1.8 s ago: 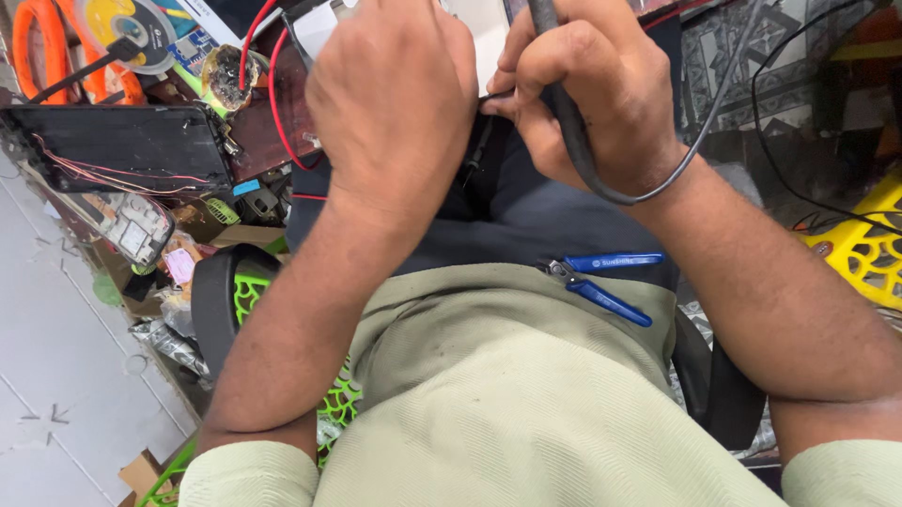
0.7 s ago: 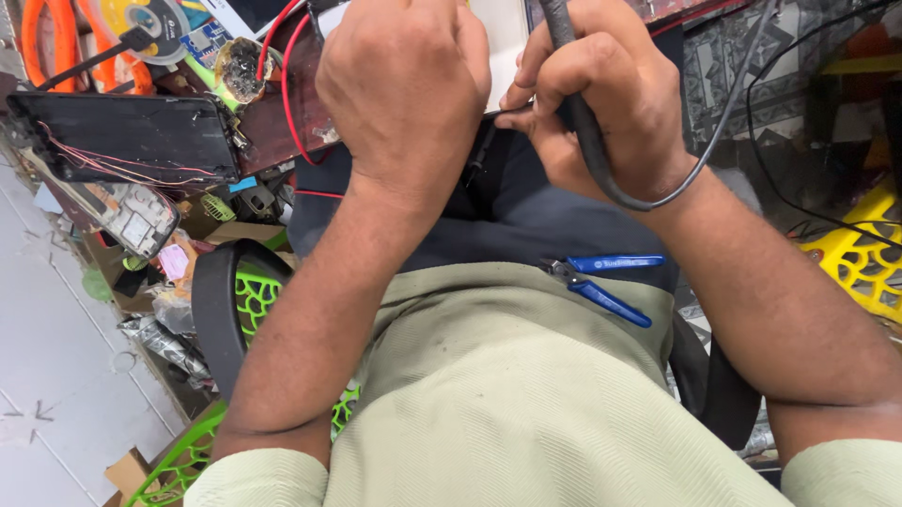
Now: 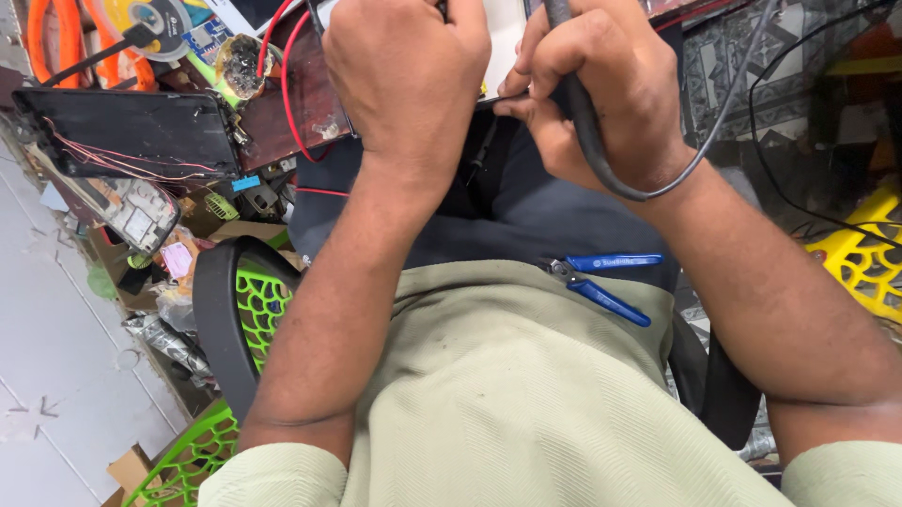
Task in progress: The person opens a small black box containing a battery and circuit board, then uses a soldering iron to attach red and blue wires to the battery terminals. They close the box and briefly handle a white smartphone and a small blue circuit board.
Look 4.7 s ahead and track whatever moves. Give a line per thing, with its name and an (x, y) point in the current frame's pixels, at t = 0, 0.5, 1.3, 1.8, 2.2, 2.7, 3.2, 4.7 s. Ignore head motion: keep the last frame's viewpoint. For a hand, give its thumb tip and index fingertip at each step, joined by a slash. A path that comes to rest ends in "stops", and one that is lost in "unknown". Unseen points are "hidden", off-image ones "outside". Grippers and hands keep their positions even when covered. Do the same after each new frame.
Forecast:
soldering iron: (567, 59) (570, 59) (571, 61) (585, 65) (587, 64) (586, 57) outside outside
black hinged box with battery: (496, 34) (501, 34) (501, 42) (352, 67) (349, 67) (350, 60) outside outside
left hand: outside/(435, 28) outside/(440, 30) outside/(438, 29) outside/(454, 28) outside/(453, 19) outside/(457, 14) (439, 32)/(422, 48) (442, 41)/(433, 43)
right hand: (514, 82)/(552, 75) (514, 82)/(552, 76) (516, 81)/(549, 78) (502, 91)/(562, 77) (496, 94)/(566, 73) (493, 89)/(568, 62) (522, 106)/(620, 68) outside

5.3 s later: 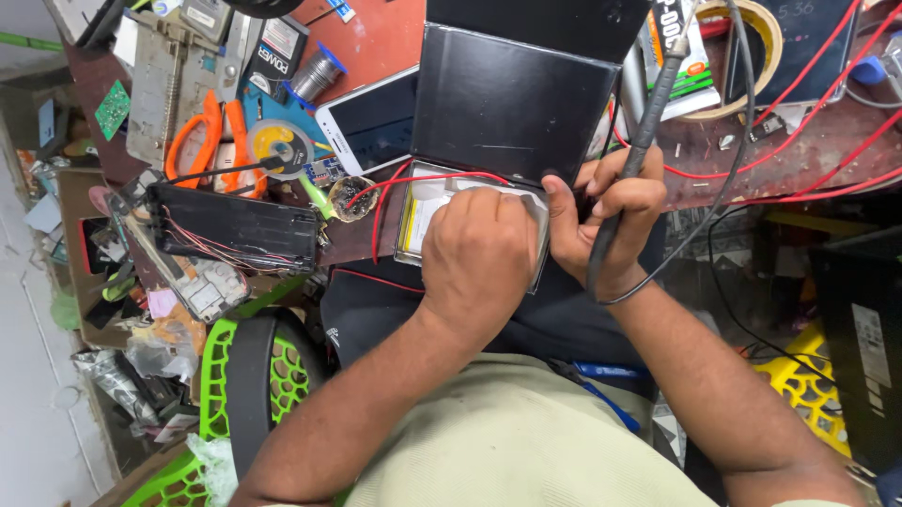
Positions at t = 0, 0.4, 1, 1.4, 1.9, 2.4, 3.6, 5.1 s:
soldering iron: (641, 145) (635, 143) (635, 144) (632, 152) (634, 153) (633, 161) (632, 168) (624, 204)
black hinged box with battery: (490, 161) (489, 160) (491, 165) (490, 174) (485, 178) (487, 179) (483, 182) (477, 190)
short red wire: (423, 177) (423, 177) (423, 177) (423, 177) (429, 186) (416, 148) (494, 249) (423, 284)
left hand: (522, 215)/(510, 226) (524, 206)/(517, 217) (522, 222)/(519, 227) (490, 247)/(482, 251) (407, 222)/(397, 217) (355, 204)/(334, 209) (479, 272)/(484, 259) (532, 228)/(520, 237)

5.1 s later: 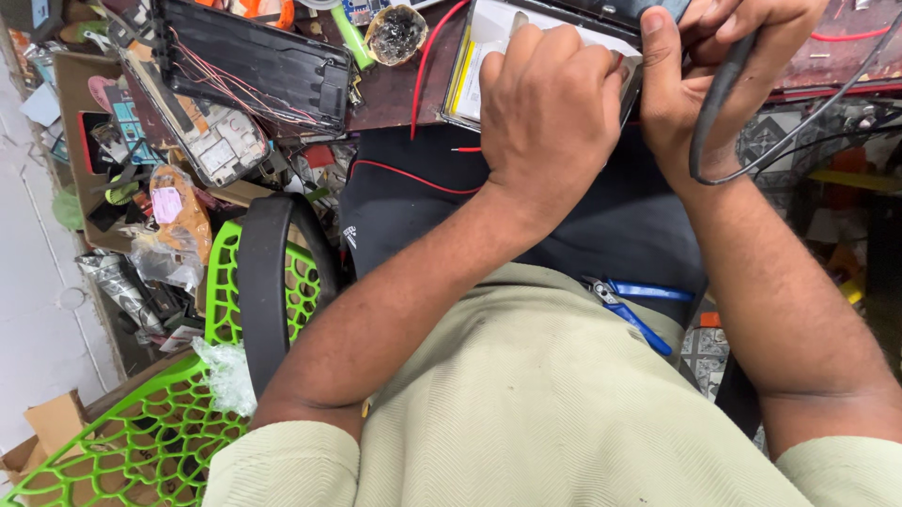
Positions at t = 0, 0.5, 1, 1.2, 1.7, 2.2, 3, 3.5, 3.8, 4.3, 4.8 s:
soldering iron: (744, 42) (746, 46) (744, 41) (745, 45) (744, 40) (757, 40) (764, 17) outside outside outside (796, 51)
black hinged box with battery: (557, 20) (560, 20) (557, 20) (558, 19) (540, 18) (540, 8) (576, 0) outside outside outside outside
short red wire: (471, 149) (475, 150) (482, 141) (480, 138) (488, 122) (504, 126) (600, 86) (597, 76) (629, 25) (650, 6) outside
left hand: (623, 67)/(603, 82) (621, 61)/(604, 83) (612, 72)/(603, 84) (621, 75)/(605, 95) (645, 53)/(626, 72) (641, 53)/(625, 66) (544, 129)/(527, 110) (556, 124)/(536, 117) (583, 79)/(578, 73) (665, 65)/(675, 45) outside
right hand: (649, 24)/(725, 28) (651, 30)/(727, 26) (648, 25)/(725, 22) (650, 22)/(728, 22) (653, 10)/(724, 16) (659, 5)/(745, 14) (658, 8)/(746, 17) outside/(745, 0) outside outside (636, 125)/(731, 123)

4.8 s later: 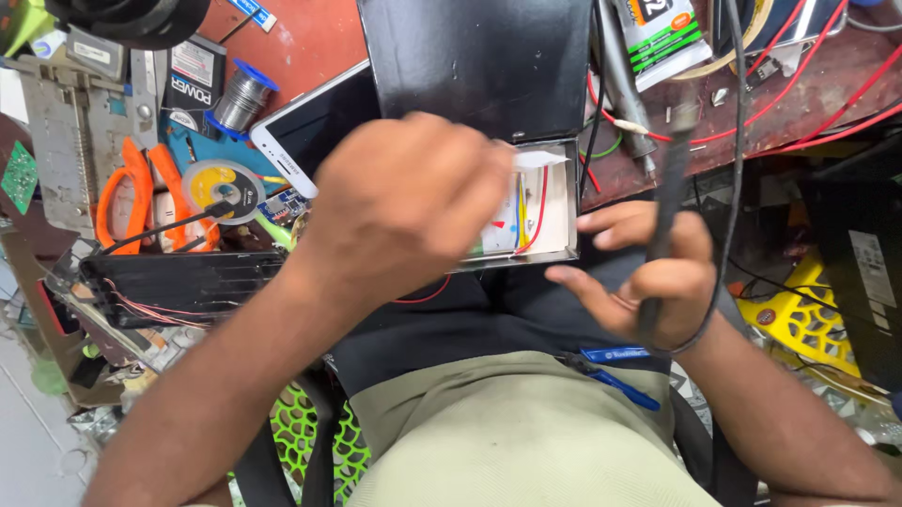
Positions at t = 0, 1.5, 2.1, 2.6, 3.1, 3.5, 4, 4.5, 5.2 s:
soldering iron: (668, 204) (591, 201) (647, 161) (641, 153) (631, 155) (626, 155) (625, 156) stops
black hinged box with battery: (493, 135) (409, 260) (439, 267) (440, 258) (433, 260) (438, 264) (439, 268) stops
short red wire: (543, 211) (543, 211) (498, 159) hidden hidden hidden hidden hidden hidden
left hand: (487, 187)/(493, 155) (428, 359)/(414, 323) (455, 166)/(444, 166) (462, 160)/(444, 160) (456, 156)/(435, 156) (453, 166)/(431, 169) (457, 170)/(435, 173) (450, 166)/(428, 169) (449, 183)/(436, 176)
right hand: (556, 271)/(632, 282) (498, 303)/(579, 254) (546, 217)/(620, 217) (546, 214)/(615, 213) (543, 209)/(603, 212) (548, 204)/(592, 215) (547, 206)/(589, 217) stops

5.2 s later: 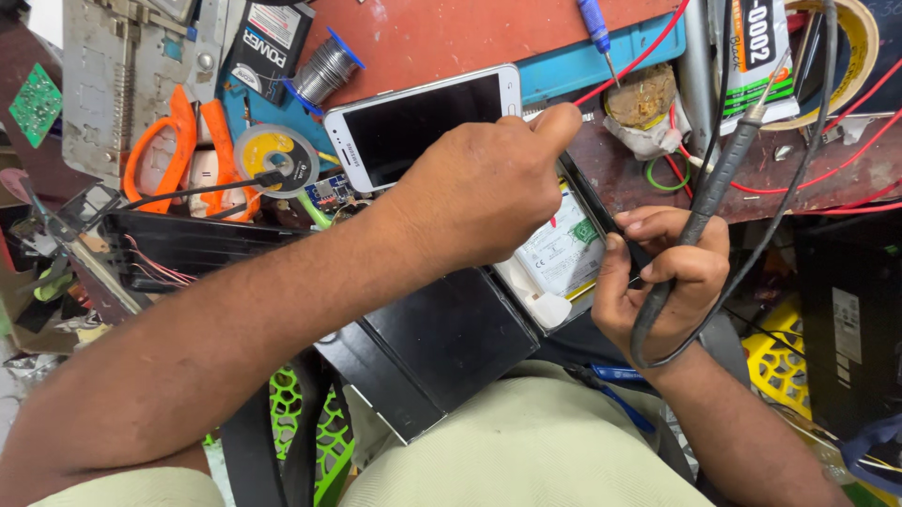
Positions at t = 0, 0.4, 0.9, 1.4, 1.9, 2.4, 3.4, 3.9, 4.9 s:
soldering iron: (708, 204) (711, 202) (767, 101) (738, 66) (859, 162) (730, 112) (691, 204) (705, 191) (706, 188)
black hinged box with battery: (498, 282) (501, 280) (499, 283) (485, 288) (479, 291) (478, 299) (483, 287) (489, 281) (486, 276)
round yellow flux tin: (641, 96) (641, 96) (641, 96) (638, 98) (682, 124) (585, 175) (627, 146) stops
left hand: (519, 194)/(509, 185) (516, 190)/(515, 182) (517, 198)/(513, 184) (512, 201)/(499, 195) (528, 196)/(503, 193) (513, 206)/(519, 189) (521, 193)/(513, 186) (503, 201)/(495, 199) (504, 196)/(497, 189)
right hand: (612, 234)/(661, 254) (609, 232)/(673, 250) (620, 123)/(689, 147) (606, 123)/(670, 119) (690, 153)/(776, 181) (604, 180)/(692, 168) (591, 233)/(651, 258) (598, 224)/(653, 249) (593, 224)/(649, 236)

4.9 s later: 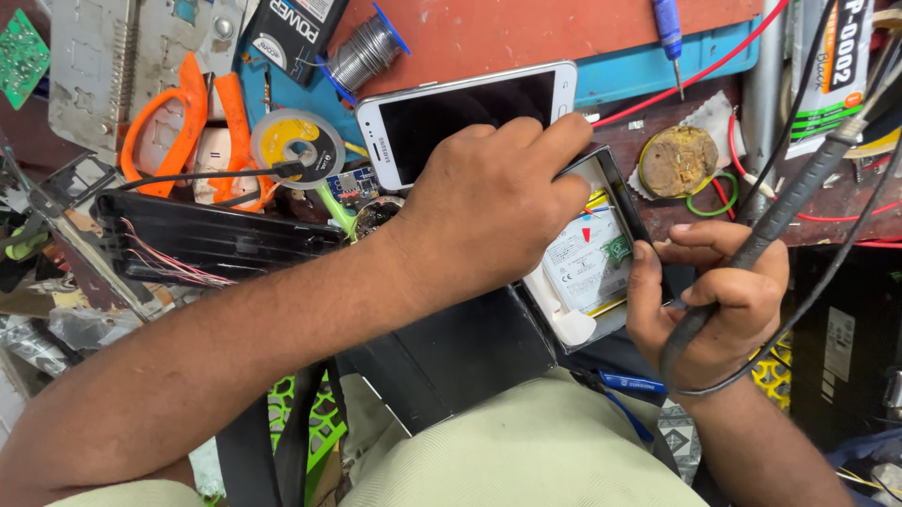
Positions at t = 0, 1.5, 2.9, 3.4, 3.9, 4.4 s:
soldering iron: (775, 223) (785, 262) (726, 309) (743, 299) (762, 282) (734, 304)
black hinged box with battery: (521, 293) (526, 287) (523, 306) (520, 304) (517, 302) (516, 314)
short red wire: (596, 196) hidden hidden hidden hidden (565, 218)
left hand: (551, 209)/(545, 202) (553, 210)/(533, 207) (551, 216)/(538, 213) (550, 212)/(541, 208) (545, 207)/(534, 207) (552, 290)/(533, 226)
right hand: (637, 244)/(707, 268) (750, 317)/(808, 307) (638, 249)/(731, 289) (648, 238)/(752, 278) (686, 254)/(803, 275) (697, 308)/(786, 323)

